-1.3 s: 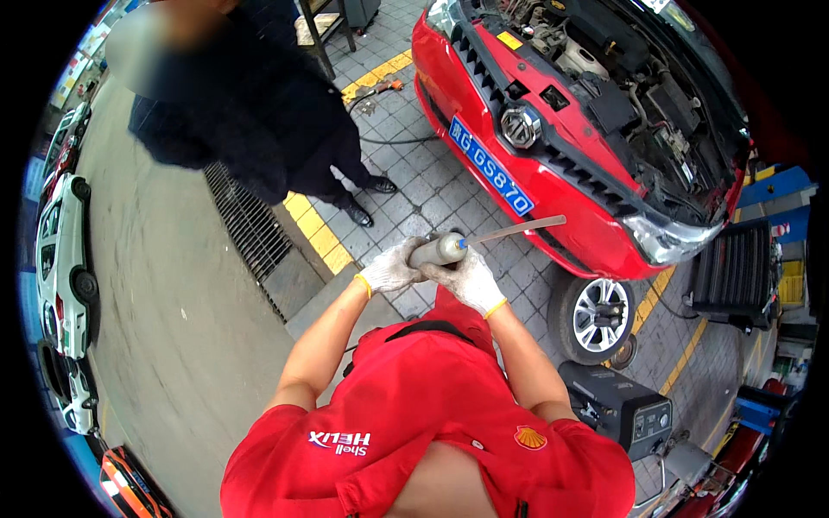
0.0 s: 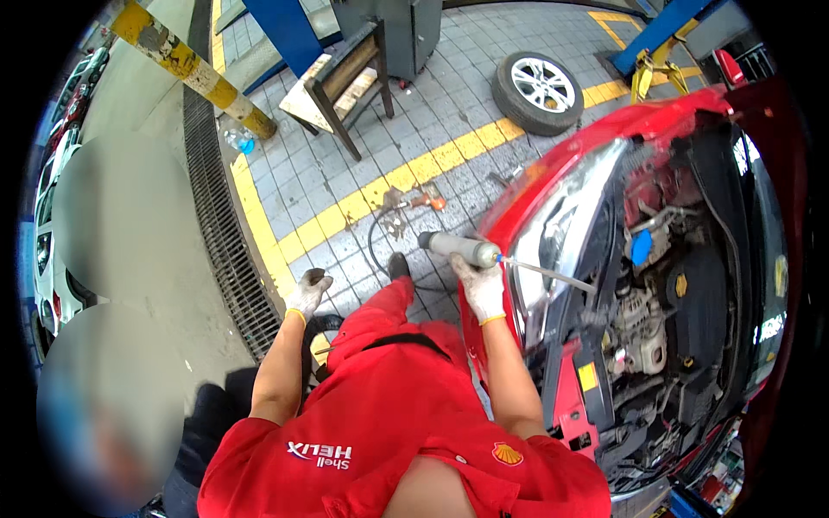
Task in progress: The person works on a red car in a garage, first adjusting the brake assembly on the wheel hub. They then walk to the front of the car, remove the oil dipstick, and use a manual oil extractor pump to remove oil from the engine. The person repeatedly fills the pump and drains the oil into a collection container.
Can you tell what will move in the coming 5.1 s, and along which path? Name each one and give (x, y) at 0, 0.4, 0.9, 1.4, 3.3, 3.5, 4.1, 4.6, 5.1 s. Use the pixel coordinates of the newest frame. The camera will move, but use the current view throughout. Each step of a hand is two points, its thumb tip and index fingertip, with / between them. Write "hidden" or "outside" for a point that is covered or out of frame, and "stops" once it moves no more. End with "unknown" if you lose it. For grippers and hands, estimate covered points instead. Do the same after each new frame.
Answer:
grey syringe-style oil extractor pump with tube: (460, 247) (486, 161) (485, 100) (505, 57) hidden hidden (493, 65) stops
left hand: (331, 278)/(322, 272) (324, 170)/(318, 167) (365, 58)/(360, 59) (398, 12)/(392, 15) (452, 34)/(451, 48) (462, 61)/(464, 72) (440, 72)/(435, 80) outside outside
right hand: (454, 260)/(472, 239) (472, 118)/(488, 112) (481, 28)/(493, 31) outside (476, 25)/(478, 29) (493, 33)/(492, 34) (489, 25)/(494, 29) (497, 20)/(502, 24) (498, 41)/(509, 42)

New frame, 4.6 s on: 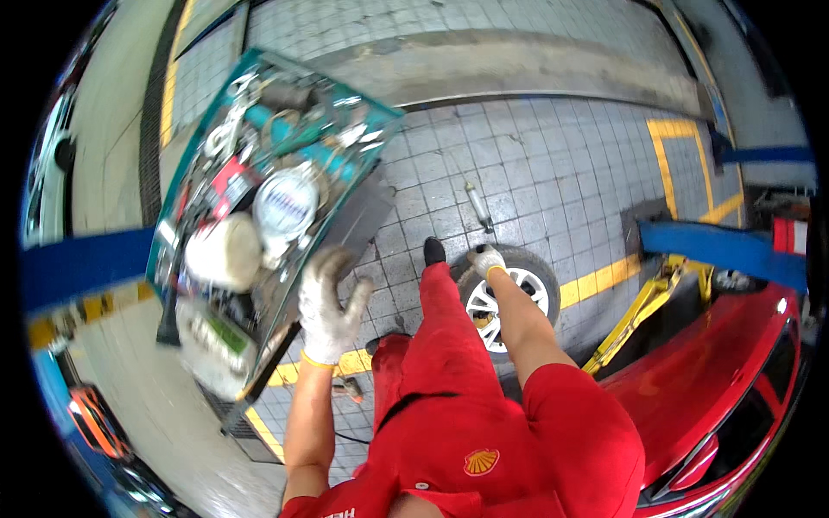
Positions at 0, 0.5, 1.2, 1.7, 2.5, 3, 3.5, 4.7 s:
grey syringe-style oil extractor pump with tube: (478, 206) (478, 206) (453, 210) (382, 168) hidden hidden hidden hidden
left hand: (364, 284)/(345, 256) (302, 186)/(261, 157) (258, 257)/(234, 247) (348, 161)/(338, 135) (355, 243)/(332, 226) (367, 460)/(374, 459) (377, 461)/(385, 456) outside
right hand: (470, 253)/(481, 247) (485, 212)/(503, 209) (451, 207)/(458, 206) (384, 164)/(388, 143) (453, 253)/(455, 250) (352, 371)/(350, 362) (281, 421)/(279, 415) (278, 490)/(279, 487)

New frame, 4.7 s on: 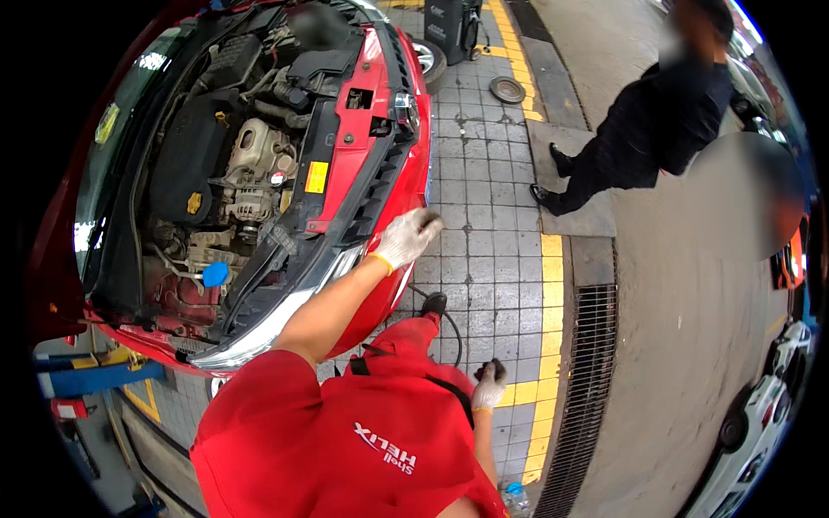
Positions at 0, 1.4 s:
left hand: (440, 231)/(433, 226) (462, 22)/(458, 38)
right hand: (492, 366)/(494, 361) (481, 32)/(467, 20)

